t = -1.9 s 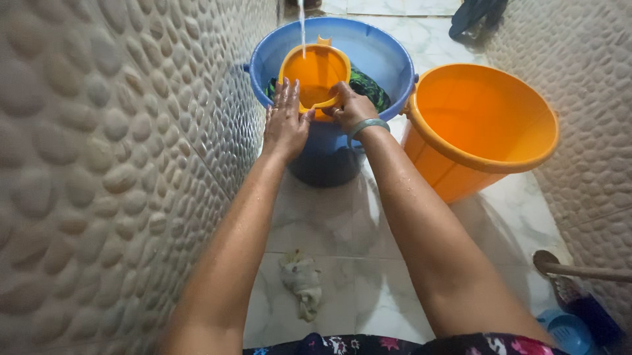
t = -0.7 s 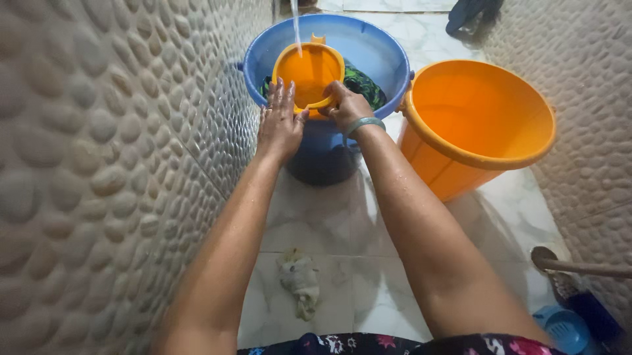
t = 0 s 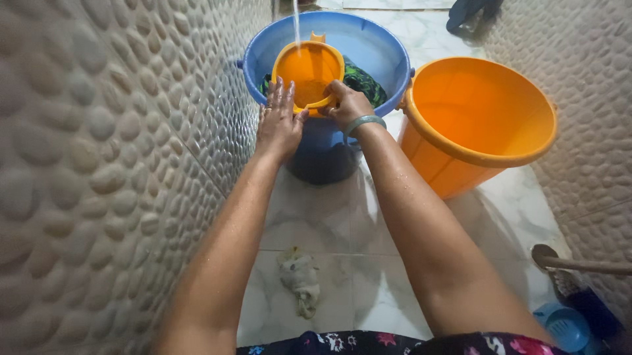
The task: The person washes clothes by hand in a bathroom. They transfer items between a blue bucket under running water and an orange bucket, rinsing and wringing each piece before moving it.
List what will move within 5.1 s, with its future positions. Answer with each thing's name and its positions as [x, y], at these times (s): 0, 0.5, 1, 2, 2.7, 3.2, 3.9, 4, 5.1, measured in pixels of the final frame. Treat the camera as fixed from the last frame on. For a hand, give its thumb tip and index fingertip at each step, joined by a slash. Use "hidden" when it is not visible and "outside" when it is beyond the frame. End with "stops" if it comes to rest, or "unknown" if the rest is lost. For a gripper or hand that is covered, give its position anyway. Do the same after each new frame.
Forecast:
small white dotted cloth: [300, 280] [300, 280] [300, 280] [300, 280] [300, 280] [300, 280] [300, 280] [300, 280] [312, 271]
left hand: [304, 110]/[290, 82] [305, 111]/[289, 82] [305, 112]/[290, 82] [304, 114]/[289, 84] [304, 114]/[290, 85] [306, 114]/[289, 84] [297, 116]/[286, 103] [297, 138]/[286, 139] [317, 257]/[313, 254]

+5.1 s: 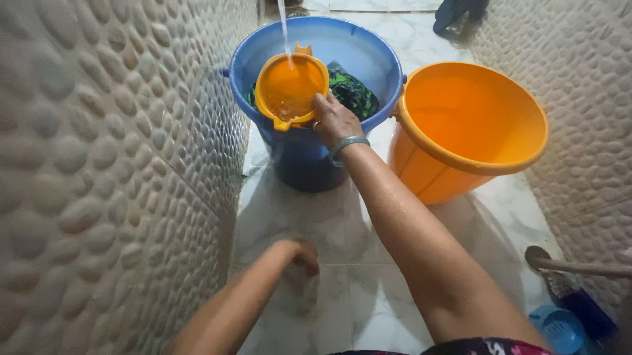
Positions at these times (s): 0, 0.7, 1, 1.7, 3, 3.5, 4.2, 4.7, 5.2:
small orange plastic mug: [292, 90] [289, 77] [316, 103] [355, 176] [286, 74] [299, 79] stops
small white dotted cloth: [305, 287] [294, 197] [291, 195] hidden [295, 203] [293, 192] [291, 207] [298, 191] [299, 186]
left hand: [310, 272]/[306, 269] [317, 173]/[315, 166] [301, 172]/[305, 179] [314, 187]/[321, 179] [316, 170]/[315, 153] [313, 166]/[313, 153] [297, 166]/[297, 165] [311, 164]/[307, 144] [314, 168]/[317, 145]
right hand: [312, 120]/[313, 106] [306, 86]/[314, 73] [337, 101]/[352, 81] [358, 195]/[364, 164] [290, 58]/[308, 38] [303, 84]/[326, 70] [310, 87]/[325, 70] [311, 90]/[324, 71] [313, 92]/[324, 76]

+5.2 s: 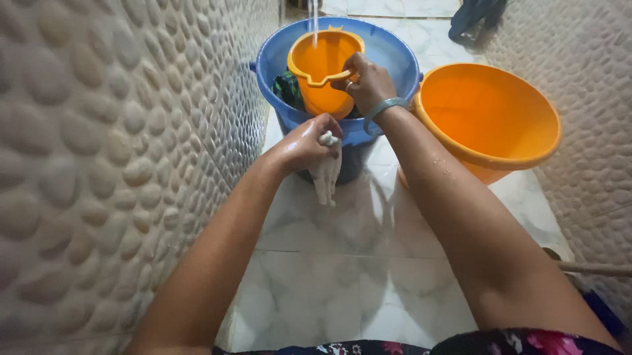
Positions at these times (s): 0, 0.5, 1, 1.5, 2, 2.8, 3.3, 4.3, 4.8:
small orange plastic mug: [325, 71] [325, 73] [325, 73] [326, 75] [325, 74] [310, 84] [290, 70] [319, 81] [307, 76]
small white dotted cloth: [326, 170] [324, 175] [317, 177] [312, 177] [311, 179] [303, 175] [294, 184] [305, 192] [306, 175]
left hand: [334, 156]/[338, 135] [334, 158]/[340, 137] [335, 151]/[329, 139] [332, 151]/[325, 140] [325, 149]/[322, 144] [307, 151]/[306, 139] [294, 156]/[300, 154] [311, 172]/[313, 160] [300, 164]/[318, 145]
right hand: [337, 83]/[348, 67] [343, 81]/[350, 66] [339, 76]/[350, 63] [334, 82]/[347, 65] [337, 78]/[348, 63] [340, 94]/[335, 87] [311, 114]/[318, 111] [331, 85]/[336, 81] [321, 106]/[320, 69]

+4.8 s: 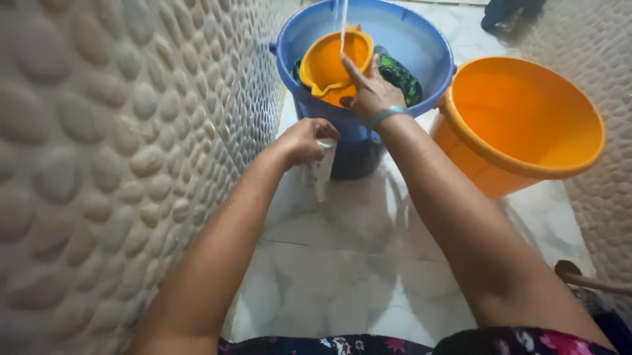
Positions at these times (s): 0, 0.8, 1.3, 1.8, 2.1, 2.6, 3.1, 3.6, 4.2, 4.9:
small orange plastic mug: [335, 67] [332, 69] [332, 69] [332, 69] [332, 69] [332, 69] [339, 71] [344, 68] [330, 74] [331, 52]
small white dotted cloth: [321, 170] [341, 169] [352, 167] [369, 165] [346, 169] [343, 155] [334, 165] [327, 178] [321, 186] [325, 179]
left hand: [316, 158]/[336, 140] [324, 161]/[318, 140] [361, 149]/[357, 140] [342, 155]/[334, 150] [365, 140]/[360, 126] [340, 178]/[341, 171] [320, 164]/[322, 164] [321, 169]/[326, 155] [335, 152]/[340, 146] [345, 158]/[333, 141]
right hand: [344, 100]/[347, 60] [365, 147]/[363, 137] [367, 142]/[360, 141] [395, 128]/[394, 119] [366, 143]/[360, 129] [358, 73]/[382, 96] [362, 74]/[365, 100] [374, 78]/[365, 95] [338, 112]/[331, 105] [344, 161]/[342, 135]

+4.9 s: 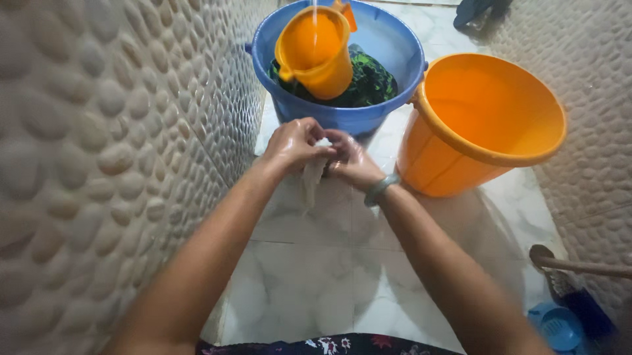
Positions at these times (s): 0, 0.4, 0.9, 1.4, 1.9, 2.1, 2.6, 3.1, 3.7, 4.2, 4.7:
small white dotted cloth: [313, 177] [336, 151] [344, 162] [345, 164] hidden hidden hidden hidden [363, 172] [388, 128] outside
left hand: [331, 155]/[319, 139] [349, 154]/[343, 145] [342, 145]/[349, 140] [333, 185]/[359, 171] [323, 194]/[317, 192] [324, 212]/[323, 201] [334, 191]/[358, 174] [331, 195]/[331, 192] [360, 171]/[355, 167] [365, 130]/[360, 139] outside
right hand: [330, 158]/[327, 132] [353, 144]/[356, 125] [341, 184]/[341, 157] [332, 192]/[330, 190] [330, 188]/[337, 191] [332, 190]/[336, 183] [332, 200]/[330, 202] [337, 185]/[345, 187] [368, 184]/[368, 167] [443, 132]/[442, 139] unknown

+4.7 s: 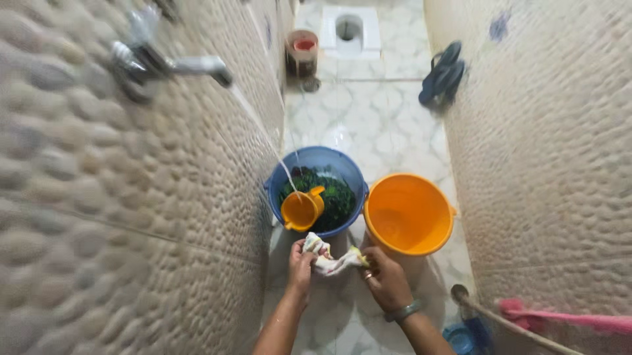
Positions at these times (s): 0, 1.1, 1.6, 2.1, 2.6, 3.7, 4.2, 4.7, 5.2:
small orange plastic mug: [302, 209] [302, 209] [302, 209] [302, 209] [302, 209] [302, 209] [302, 209] [302, 209] [314, 213]
small white dotted cloth: [330, 257] [287, 155] [323, 128] [262, 21] outside hidden hidden hidden hidden
left hand: [314, 251]/[312, 238] [298, 187]/[301, 199] [337, 108]/[316, 130] [291, 164]/[279, 157] [181, 104]/[96, 59] [151, 120]/[111, 84] [289, 191]/[278, 182] [294, 188]/[296, 192] [293, 198]/[303, 200]
right hand: [363, 267]/[365, 254] [339, 245]/[350, 211] [337, 135]/[333, 100] outside outside [252, 104]/[264, 124] [356, 223]/[362, 232] [347, 240]/[347, 230] [325, 225]/[320, 222]

